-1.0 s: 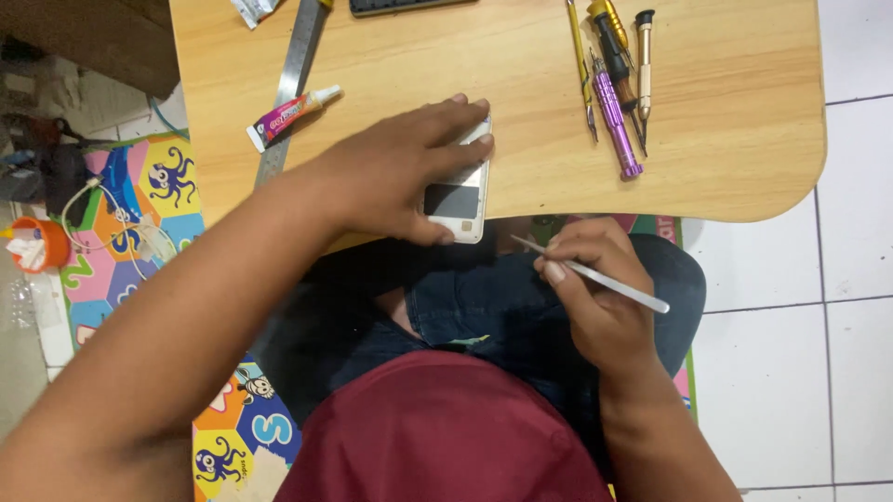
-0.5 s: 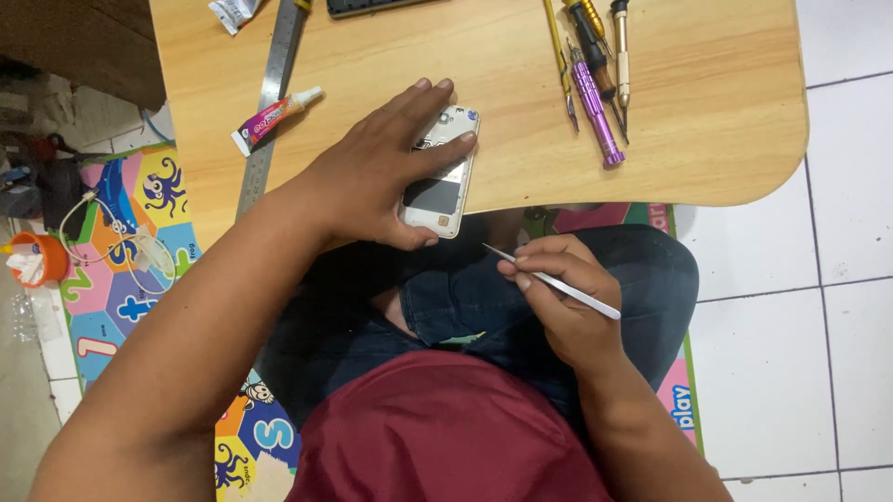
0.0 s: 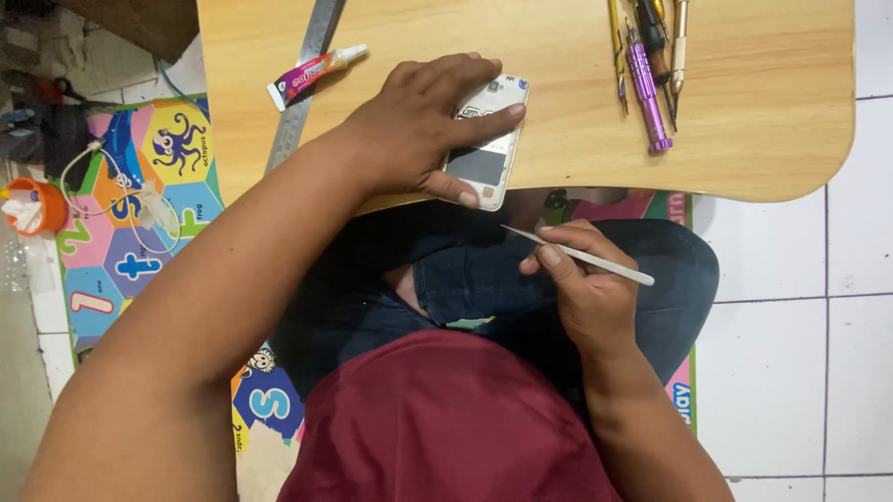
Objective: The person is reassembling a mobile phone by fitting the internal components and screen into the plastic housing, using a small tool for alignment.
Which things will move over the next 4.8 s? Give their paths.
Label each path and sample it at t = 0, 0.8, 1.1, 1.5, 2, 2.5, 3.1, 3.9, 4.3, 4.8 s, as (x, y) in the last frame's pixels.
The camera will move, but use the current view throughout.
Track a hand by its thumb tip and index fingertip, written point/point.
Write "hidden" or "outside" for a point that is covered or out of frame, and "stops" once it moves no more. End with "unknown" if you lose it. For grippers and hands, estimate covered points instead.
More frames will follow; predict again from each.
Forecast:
white phone with open back: (484, 142) (487, 106) (486, 104) (480, 113) (484, 111) (477, 119) (479, 120) (453, 145) (452, 147) (443, 146)
silver metal tweezers: (579, 255) (561, 238) (539, 226) (568, 219) (545, 110) (562, 59) stops
left hand: (476, 212)/(517, 113) (501, 142)/(502, 61) (506, 147)/(496, 57) (512, 156)/(484, 62) (515, 146)/(481, 59) (499, 112)/(478, 55) (466, 156)/(465, 72) (468, 184)/(440, 104) (446, 183)/(437, 117) (445, 189)/(417, 104)
right hand: (541, 254)/(541, 234) (532, 226)/(530, 212) (517, 214)/(518, 201) (538, 195)/(547, 203) (556, 86)/(545, 81) (502, 167)/(504, 151) (507, 161)/(522, 147) (495, 189)/(504, 144) (494, 186)/(501, 144) (453, 24)/(442, 10)

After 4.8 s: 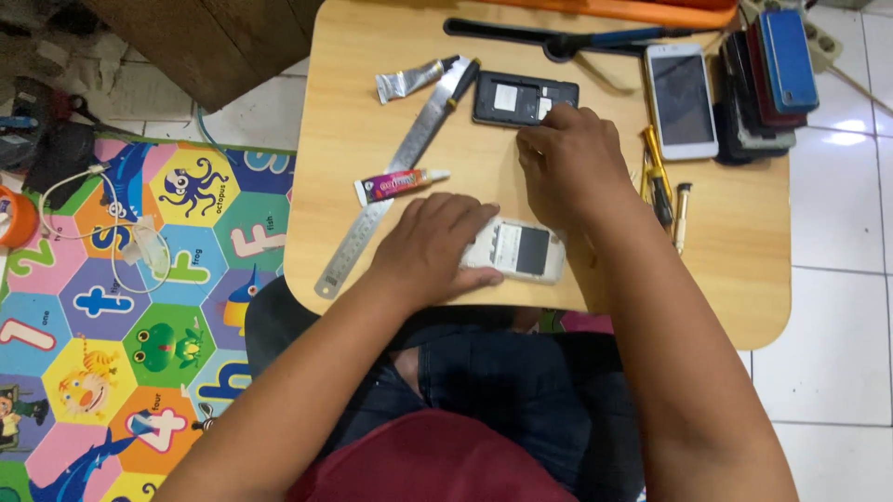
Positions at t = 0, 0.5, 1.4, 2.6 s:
left hand: (500, 280)/(492, 208) (474, 230)/(484, 198) (490, 259)/(501, 210) (500, 279)/(511, 217)
right hand: (528, 155)/(518, 140) (519, 152)/(517, 146) (634, 205)/(624, 190) (635, 233)/(642, 226)

